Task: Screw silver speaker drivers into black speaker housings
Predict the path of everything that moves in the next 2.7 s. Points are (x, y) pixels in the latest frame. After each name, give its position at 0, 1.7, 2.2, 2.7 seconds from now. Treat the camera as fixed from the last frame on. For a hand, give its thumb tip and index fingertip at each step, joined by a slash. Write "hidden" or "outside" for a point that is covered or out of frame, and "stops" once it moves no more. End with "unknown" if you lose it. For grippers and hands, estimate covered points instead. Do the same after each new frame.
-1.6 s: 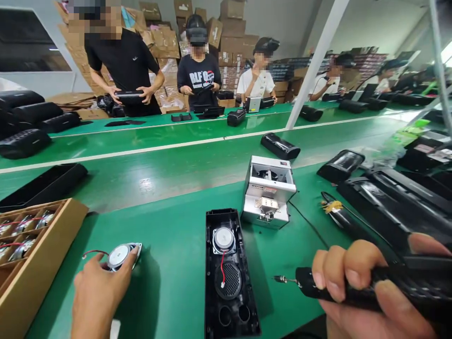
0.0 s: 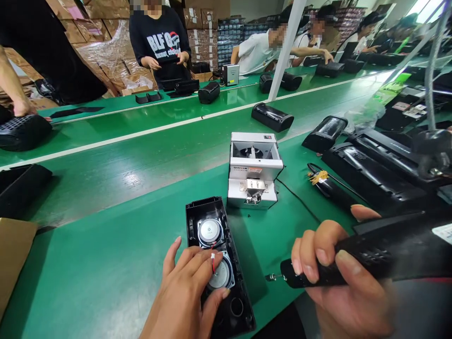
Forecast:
black electric screwdriver: (378, 252) (360, 264) (321, 217) (316, 138)
right hand: (342, 247)/(359, 210) (290, 253)/(319, 223) (285, 226)/(306, 194) (254, 165)/(280, 140)

